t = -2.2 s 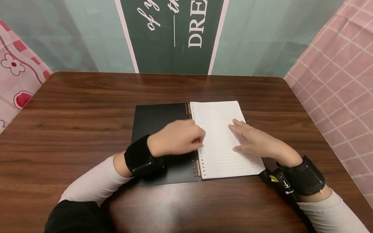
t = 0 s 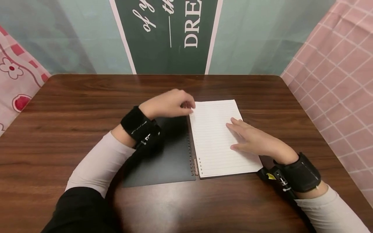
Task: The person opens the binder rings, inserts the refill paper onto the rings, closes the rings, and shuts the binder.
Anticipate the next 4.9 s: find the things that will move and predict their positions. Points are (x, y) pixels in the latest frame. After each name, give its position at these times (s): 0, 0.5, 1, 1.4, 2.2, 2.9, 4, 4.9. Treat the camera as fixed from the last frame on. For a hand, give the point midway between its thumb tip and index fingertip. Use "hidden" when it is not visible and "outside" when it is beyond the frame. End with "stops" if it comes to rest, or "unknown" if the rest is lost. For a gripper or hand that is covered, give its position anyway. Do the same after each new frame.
left hand: (197, 111) (196, 102) (196, 110) (196, 112) (201, 125) (206, 173) (210, 159) (183, 102)

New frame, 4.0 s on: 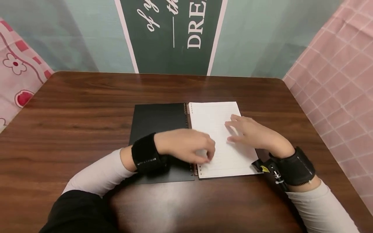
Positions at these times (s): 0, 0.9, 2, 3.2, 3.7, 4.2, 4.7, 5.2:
left hand: (210, 159) (184, 103) (187, 105) (188, 110) (188, 113) (187, 113) (185, 124) (187, 156)
right hand: (231, 130) (197, 103) (194, 105) (198, 108) (197, 112) (196, 112) (204, 119) (210, 152)

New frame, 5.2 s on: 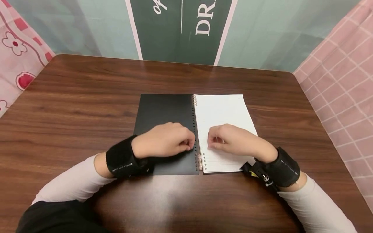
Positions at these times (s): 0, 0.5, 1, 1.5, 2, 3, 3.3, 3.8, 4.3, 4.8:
left hand: (191, 149) (194, 158) (196, 156) (199, 157) (198, 157) (199, 157) (196, 159) (195, 171) stops
right hand: (215, 147) (212, 154) (213, 154) (211, 155) (209, 155) (208, 156) (209, 156) (213, 172) stops

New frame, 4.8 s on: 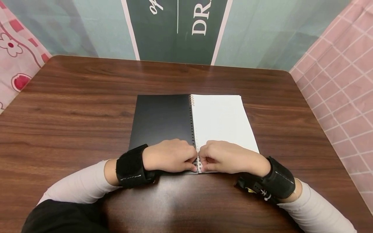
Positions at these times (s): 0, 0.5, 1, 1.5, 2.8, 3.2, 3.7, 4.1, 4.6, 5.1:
black ring binder: (163, 132) (163, 132) (163, 132) (163, 132) (164, 130) (166, 127) (165, 125) (166, 124) (172, 117) (180, 113)
left hand: (194, 171) (175, 168) (159, 158) (148, 160) (147, 162) (146, 160) (138, 151) (145, 145) (152, 147) (172, 136)
right hand: (210, 171) (202, 168) (203, 163) (209, 145) (235, 116) stops

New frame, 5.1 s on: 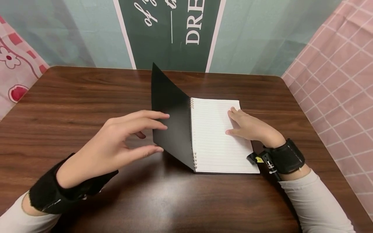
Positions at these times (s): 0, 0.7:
black ring binder: (173, 119) (191, 119)
left hand: (165, 142) (199, 145)

